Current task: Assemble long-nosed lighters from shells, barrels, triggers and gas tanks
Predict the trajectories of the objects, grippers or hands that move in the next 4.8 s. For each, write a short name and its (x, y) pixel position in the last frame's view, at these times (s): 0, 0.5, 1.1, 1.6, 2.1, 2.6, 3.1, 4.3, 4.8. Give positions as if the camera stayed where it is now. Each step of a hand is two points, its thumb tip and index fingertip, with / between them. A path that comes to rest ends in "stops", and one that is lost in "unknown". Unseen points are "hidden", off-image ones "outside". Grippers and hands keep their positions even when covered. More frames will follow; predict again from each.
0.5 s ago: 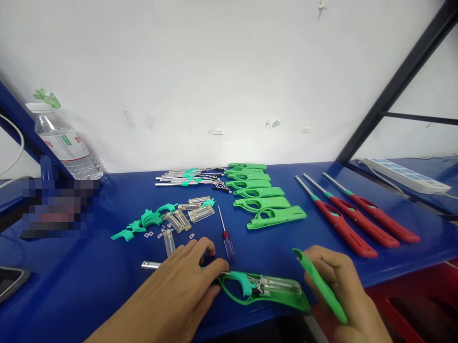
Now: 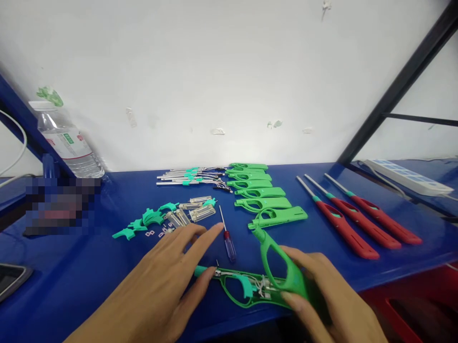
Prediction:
green lighter shell cover half: (290, 273) (276, 301) (261, 285) (262, 285) (261, 283) stops
left hand: (208, 264)/(225, 229) (216, 275)/(248, 266) (205, 261)/(233, 261) (214, 267)/(231, 276) (212, 266)/(227, 272) (213, 265)/(228, 273) (223, 281)/(237, 269) (214, 267)/(235, 265) (212, 268)/(235, 267)
right hand: (285, 286)/(279, 253) (269, 316)/(256, 268) (278, 297)/(259, 269) (277, 299)/(261, 272) (280, 297)/(261, 268) (275, 297)/(260, 269) (281, 276)/(295, 300) (275, 271)/(292, 299) (274, 270)/(296, 298)

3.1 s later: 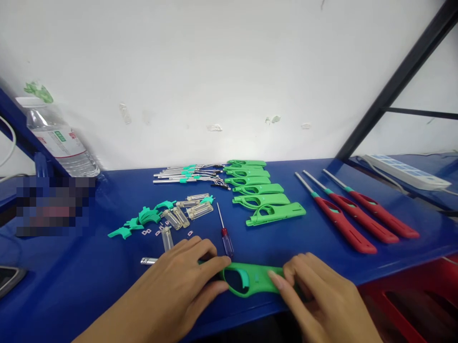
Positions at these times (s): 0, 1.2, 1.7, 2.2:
left hand: (220, 278)/(234, 266) (211, 264)/(233, 262) (209, 266)/(233, 264) unknown

